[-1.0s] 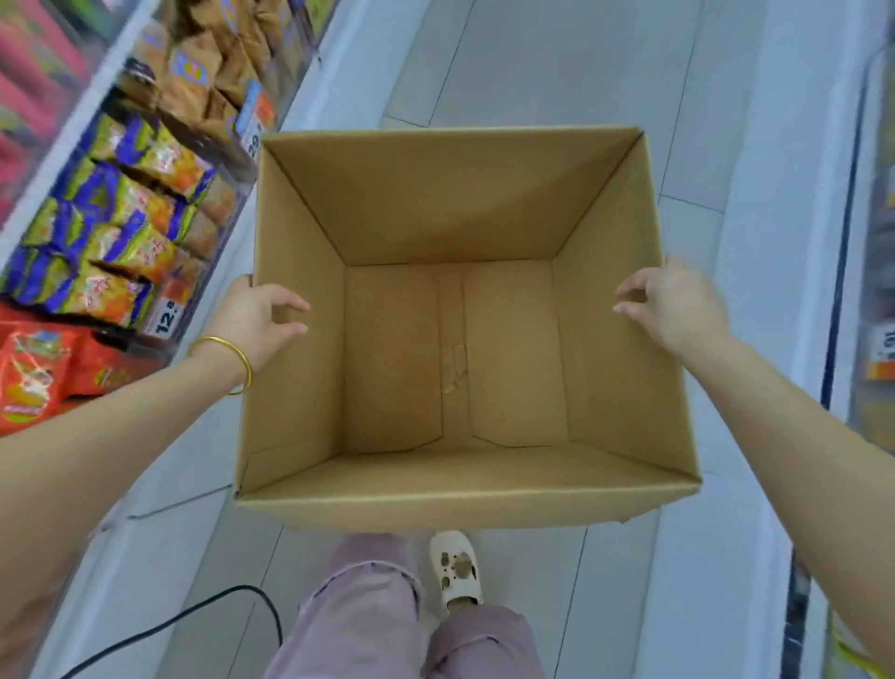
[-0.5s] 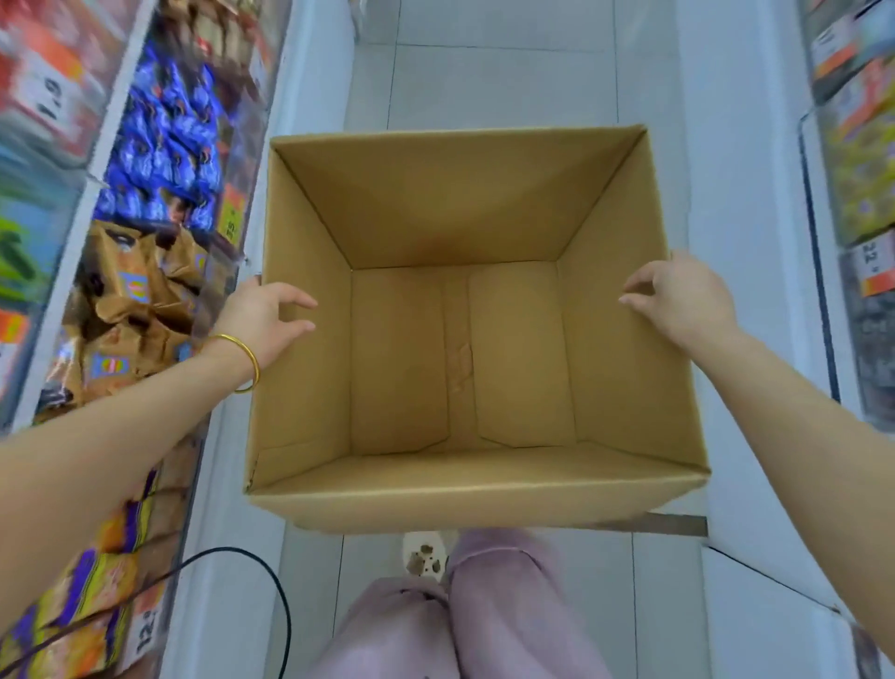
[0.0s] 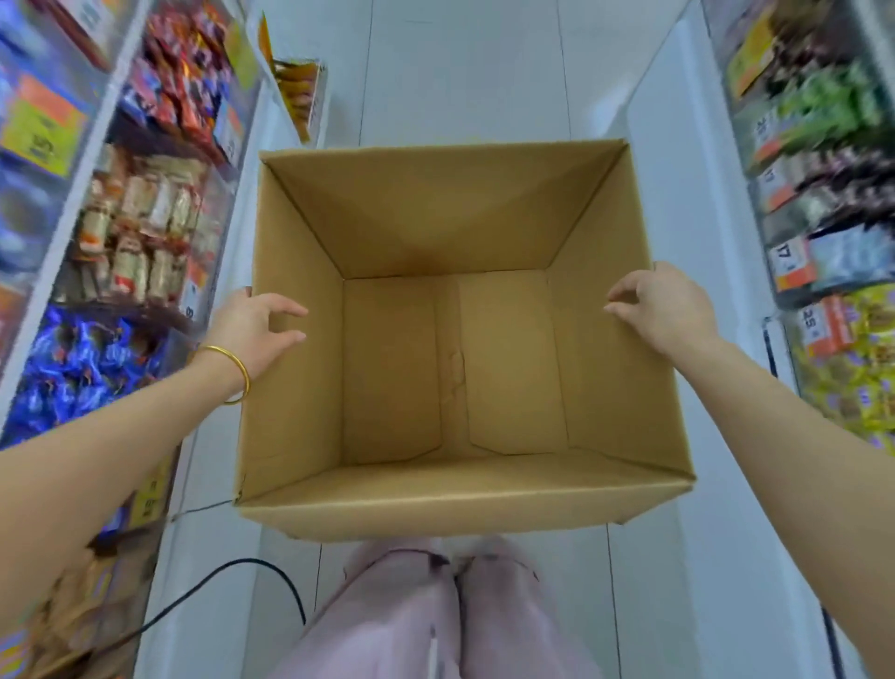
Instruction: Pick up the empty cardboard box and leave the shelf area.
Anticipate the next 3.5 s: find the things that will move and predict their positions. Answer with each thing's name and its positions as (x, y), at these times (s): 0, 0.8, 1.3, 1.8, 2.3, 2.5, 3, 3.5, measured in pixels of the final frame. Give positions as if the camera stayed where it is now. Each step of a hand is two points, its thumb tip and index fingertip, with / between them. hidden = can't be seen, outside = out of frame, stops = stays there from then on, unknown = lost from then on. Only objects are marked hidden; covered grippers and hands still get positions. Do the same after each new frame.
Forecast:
empty brown cardboard box: (456, 343) outside outside outside outside outside (380, 9) (396, 12)
left hand: (306, 333)/(308, 309) outside outside outside outside outside (375, 50)/(360, 61) (393, 51)/(378, 66)
right hand: (606, 301)/(612, 292) outside outside outside outside outside outside outside

